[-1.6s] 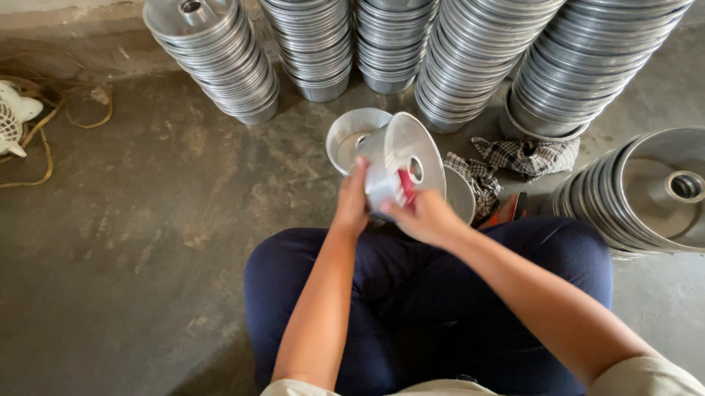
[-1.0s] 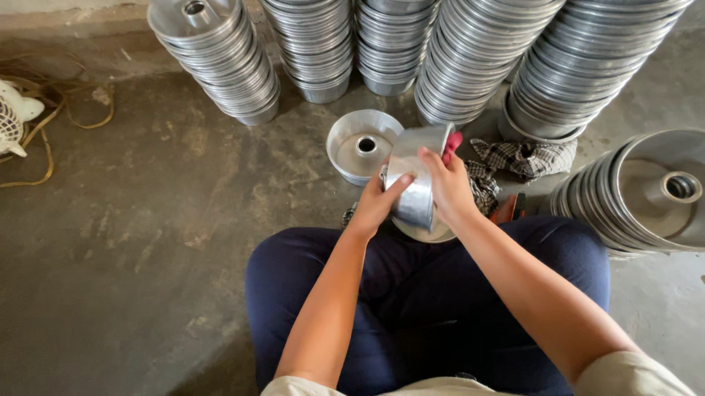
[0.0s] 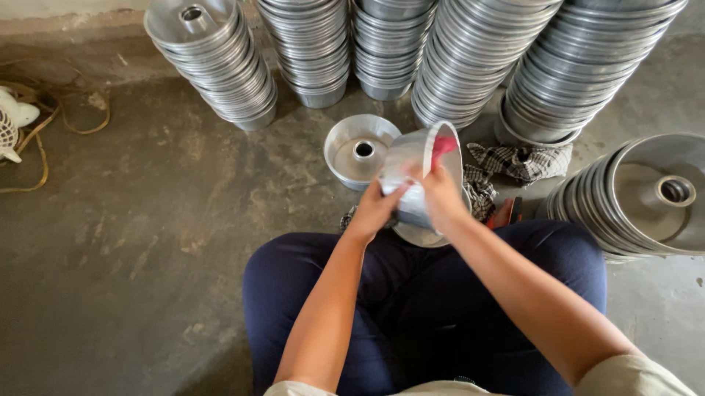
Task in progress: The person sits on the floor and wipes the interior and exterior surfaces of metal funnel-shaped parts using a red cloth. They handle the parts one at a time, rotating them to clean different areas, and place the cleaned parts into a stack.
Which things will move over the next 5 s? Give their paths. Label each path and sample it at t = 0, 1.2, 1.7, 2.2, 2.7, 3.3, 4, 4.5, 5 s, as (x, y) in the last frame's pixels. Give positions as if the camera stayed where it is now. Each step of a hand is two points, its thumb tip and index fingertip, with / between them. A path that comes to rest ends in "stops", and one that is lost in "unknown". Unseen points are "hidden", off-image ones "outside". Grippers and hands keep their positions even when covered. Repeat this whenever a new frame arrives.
aluminium tube cake pan: (421, 176) (401, 173) (392, 179) (395, 165) (402, 164) (598, 160) (703, 190) (645, 190) (645, 190)
red cloth: (443, 148) (402, 207) (427, 144) (432, 203) (462, 189) outside outside (522, 123) (404, 139)
black and white checked cloth: (349, 219) hidden hidden (345, 219) (379, 219) (425, 219) (513, 199) (388, 167) (292, 211)
left hand: (404, 182)/(394, 161) (370, 169)/(371, 159) (380, 167)/(375, 161) (387, 174)/(365, 147) (346, 159)/(351, 158) (539, 160)/(522, 143) (620, 184)/(602, 158) (396, 115)/(389, 110) (338, 159)/(320, 155)
right hand: (410, 167)/(408, 160) (403, 214)/(399, 209) (419, 185)/(415, 179) (432, 167)/(421, 181) (449, 179)/(451, 160) (677, 199)/(703, 183) outside (514, 120)/(542, 106) (399, 148)/(412, 136)

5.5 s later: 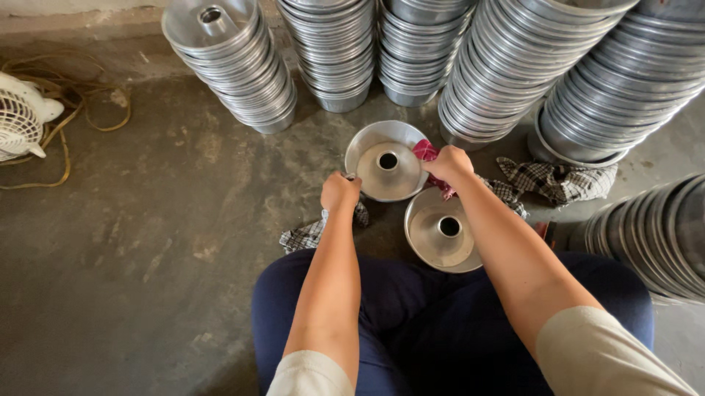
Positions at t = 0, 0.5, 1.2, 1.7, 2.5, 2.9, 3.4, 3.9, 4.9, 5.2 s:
aluminium tube cake pan: (387, 161) (385, 160) (381, 156) (387, 163) (384, 162) (392, 161) (395, 166) (428, 145) (435, 185) (458, 192)
aluminium tube cake pan: hidden hidden hidden hidden (359, 172) (360, 170) (360, 176) (367, 171) (376, 162) (376, 162)
red cloth: (430, 157) (419, 156) (415, 139) (393, 178) (385, 186) (387, 185) (391, 172) (431, 179) (551, 187) (578, 189)
black and white checked cloth: (314, 225) (311, 226) (306, 231) (307, 231) (319, 227) (321, 227) (326, 227) (339, 223) (366, 195) (386, 200)
left hand: (357, 180)/(343, 178) (358, 179)/(340, 175) (340, 174)/(336, 175) (353, 177)/(341, 180) (367, 163)/(354, 146) (361, 162)/(359, 153) (354, 159)/(365, 159) (341, 165)/(340, 175) (420, 218)/(372, 151) (444, 250)/(430, 175)
right hand: (423, 166)/(439, 168) (419, 165)/(428, 151) (421, 147)/(430, 143) (375, 195)/(375, 189) (386, 200)/(385, 177) (389, 200)/(392, 168) (379, 179)/(399, 190) (414, 193)/(410, 175) (577, 163)/(579, 166) (622, 163)/(609, 167)

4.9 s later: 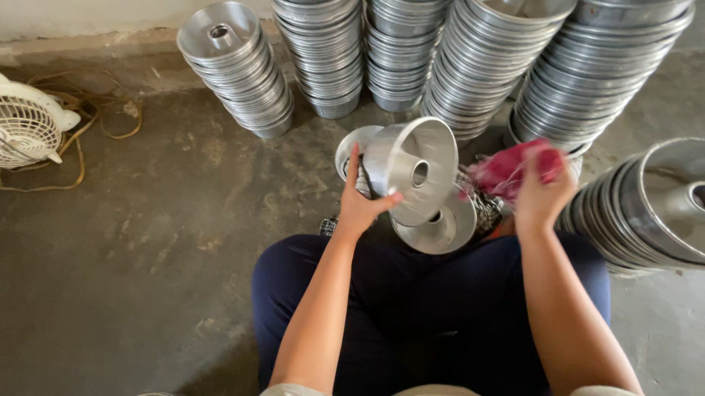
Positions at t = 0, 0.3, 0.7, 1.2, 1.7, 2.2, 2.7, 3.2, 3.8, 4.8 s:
aluminium tube cake pan: (412, 171) (431, 176) (438, 186) (408, 169) (406, 178) (388, 163) (403, 163) (402, 173) (407, 173) (382, 156)
red cloth: (512, 171) (539, 172) (530, 173) (447, 138) (428, 157) (404, 190) (379, 179) (429, 156) (388, 205) (384, 182)
black and white checked cloth: (352, 181) (369, 185) (374, 186) (350, 203) (352, 187) (336, 179) (343, 177) (346, 174) (346, 175) (347, 188)
left hand: (399, 199)/(357, 144) (422, 229)/(406, 162) (422, 235)/(416, 170) (384, 180)/(354, 154) (401, 192)/(368, 154) (367, 180)/(334, 149) (373, 189)/(351, 153) (378, 186)/(361, 149) (359, 176)/(344, 144) (344, 169)/(351, 161)
right hand: (532, 148)/(534, 151) (572, 147)/(563, 152) (553, 148)/(545, 152) (452, 148)/(440, 167) (403, 198)/(404, 189) (410, 183)/(412, 198) (382, 187)/(382, 207) (404, 197)/(417, 174) (378, 245)/(387, 215) (372, 214)/(367, 195)

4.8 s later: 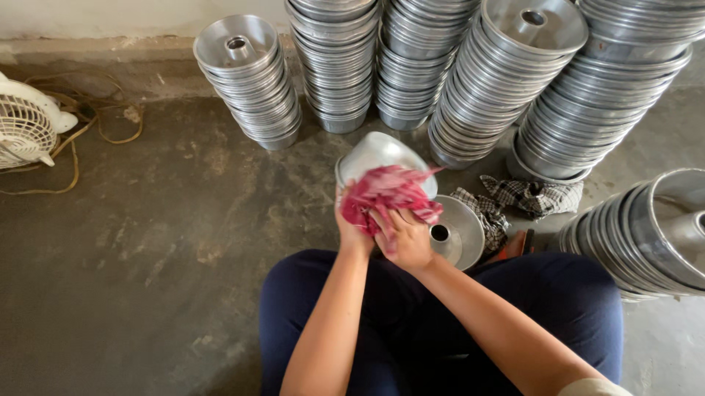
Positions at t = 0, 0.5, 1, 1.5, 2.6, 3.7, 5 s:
aluminium tube cake pan: (386, 171) (389, 185) (367, 173) (377, 183) (388, 183) outside outside
red cloth: (388, 196) (411, 130) (408, 167) (410, 185) (435, 181) outside outside
black and white checked cloth: (351, 200) (351, 206) (335, 199) (350, 200) (387, 213) (622, 197) (657, 211)
left hand: (346, 181)/(352, 173) (367, 190)/(374, 196) (347, 177)/(356, 183) (359, 186)/(367, 187) (413, 208)/(399, 184) (640, 175)/(618, 164) outside/(686, 165)
right hand: (374, 227)/(371, 208) (426, 132)/(413, 143) (407, 183)/(408, 170) (398, 205)/(400, 198) (420, 205)/(425, 181) outside outside

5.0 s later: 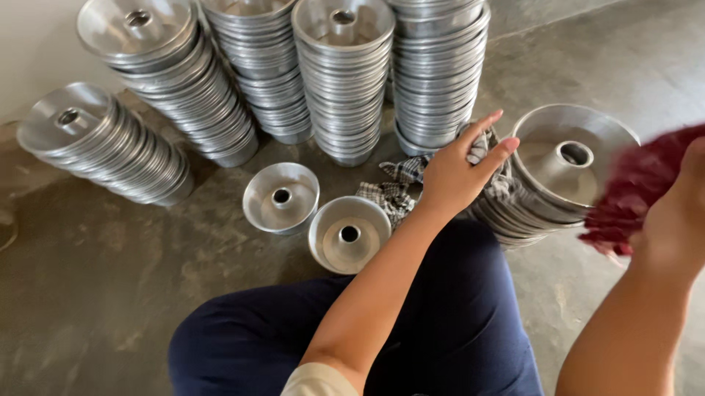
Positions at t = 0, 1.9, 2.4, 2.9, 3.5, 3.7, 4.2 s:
red cloth: (641, 187) (277, 206) (277, 205) (268, 208) (195, 220) (174, 196) (149, 194)
black and white checked cloth: (487, 163) (242, 244) (242, 242) (232, 245) (173, 252) (111, 250) (155, 238)
stack of aluminium tube pans: (112, 150) (112, 150) (112, 150) (112, 150) (112, 150) (112, 150) (101, 163)
left hand: (515, 150)/(497, 114) (261, 195)/(249, 190) (261, 194)/(249, 190) (252, 197)/(243, 193) (124, 206)/(149, 219) (47, 206)/(63, 207) (94, 197)/(125, 205)

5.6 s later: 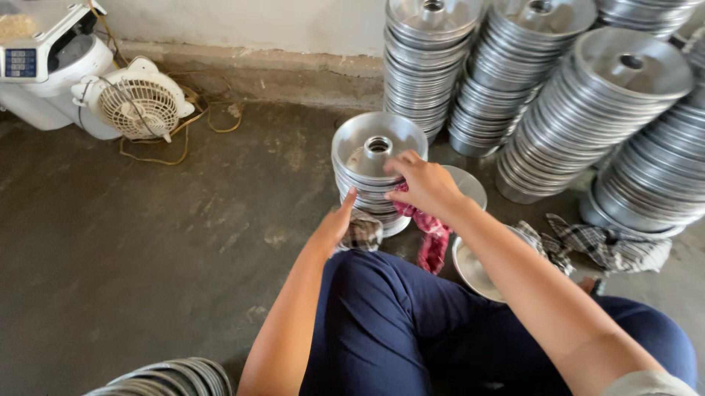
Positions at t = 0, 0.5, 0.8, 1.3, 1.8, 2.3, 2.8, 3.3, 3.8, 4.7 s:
red cloth: (427, 225) (491, 239) (502, 240) (459, 236) (435, 207) (447, 200) (520, 210) (561, 216) (544, 232) (559, 251)
black and white checked cloth: (361, 231) (363, 232) (356, 222) (336, 200) (305, 166) (327, 193) (396, 212) (407, 235) (416, 233) (441, 223)
aluminium tube cake pan: (379, 147) (378, 150) (378, 150) (378, 150) (379, 144) (379, 142) (488, 140) (518, 185) (506, 201) (526, 183)
left hand: (352, 191)/(364, 213) (355, 206)/(346, 206) (355, 192)/(342, 192) (341, 165)/(324, 161) (342, 146)/(324, 140) (341, 140)/(327, 140) (428, 146)/(416, 155) (467, 213)/(456, 206) (457, 225)/(450, 221) (422, 198)/(449, 191)
right hand: (388, 199)/(392, 171) (499, 181)/(495, 179) (514, 173)/(526, 178) (447, 173)/(443, 170) (410, 155)/(425, 150) (419, 154)/(433, 152) (534, 147)/(534, 133) (553, 193)/(559, 181) (538, 222)/(544, 212) (551, 213)/(545, 217)

